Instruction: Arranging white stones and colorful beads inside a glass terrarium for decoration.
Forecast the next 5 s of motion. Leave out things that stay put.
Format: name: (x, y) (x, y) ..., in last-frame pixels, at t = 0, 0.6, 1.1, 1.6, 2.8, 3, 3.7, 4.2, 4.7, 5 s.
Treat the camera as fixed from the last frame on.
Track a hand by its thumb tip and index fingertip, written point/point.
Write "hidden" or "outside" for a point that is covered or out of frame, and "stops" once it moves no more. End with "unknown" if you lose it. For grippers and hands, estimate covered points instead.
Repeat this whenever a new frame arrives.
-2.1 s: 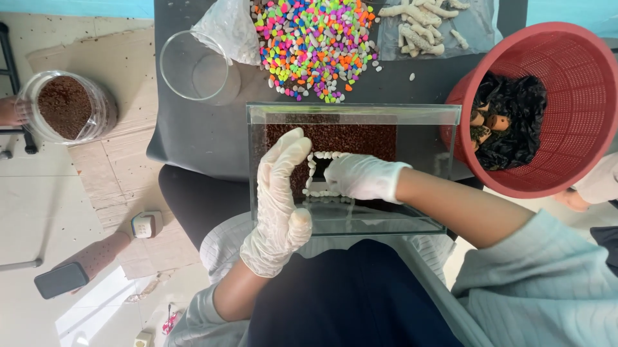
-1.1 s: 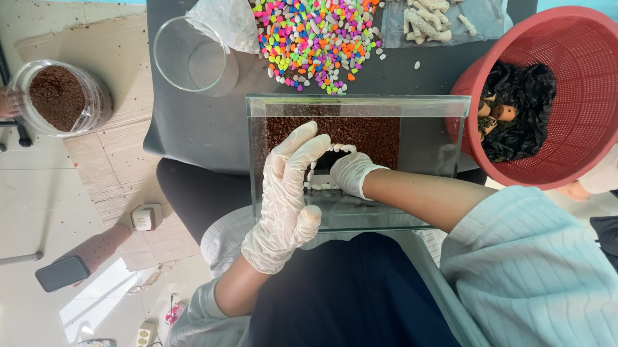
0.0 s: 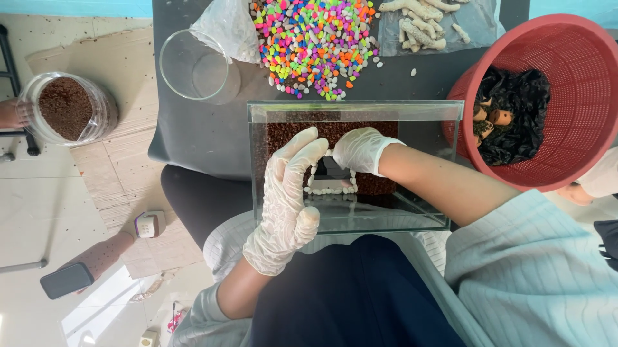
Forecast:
left hand: (313, 223)/(324, 142) (305, 243)/(318, 144) (305, 246)/(320, 148) (307, 244)/(313, 147) (308, 243)/(314, 145) (305, 244)/(312, 145) (304, 242)/(313, 147) (351, 217)/(359, 201) (302, 231)/(333, 187) (356, 204)/(354, 183)
right hand: (319, 151)/(322, 157) (341, 172)/(341, 180) (309, 175)/(314, 181) (306, 177)/(309, 182) (347, 157)/(345, 163) (392, 141)/(376, 155) (349, 156)/(340, 155) (382, 184)/(389, 181) (365, 194)/(380, 201) (371, 194)/(373, 197)

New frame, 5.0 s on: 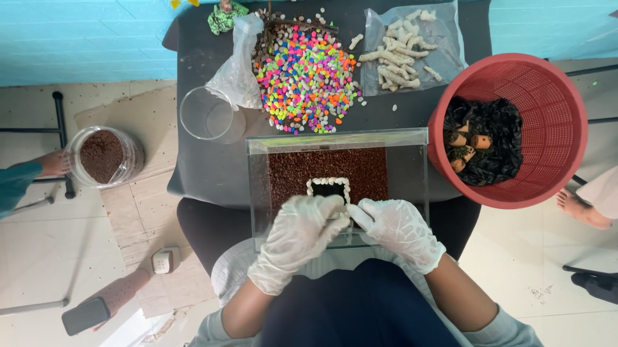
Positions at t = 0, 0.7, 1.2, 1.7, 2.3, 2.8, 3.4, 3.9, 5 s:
left hand: (342, 221)/(340, 203) (353, 221)/(340, 213) (353, 223)/(331, 230) (351, 222)/(331, 231) (351, 226)/(330, 234) (350, 225)/(331, 228) (350, 225)/(331, 229) (350, 225)/(330, 230) (350, 227)/(332, 224)
right hand: (359, 214)/(361, 217) (303, 85)/(308, 97) (320, 81)/(313, 81) (316, 87)/(303, 80) (315, 81)/(294, 75) (316, 85)/(296, 79) (310, 91)/(312, 96) (301, 83)/(297, 88) (307, 92)/(310, 95)

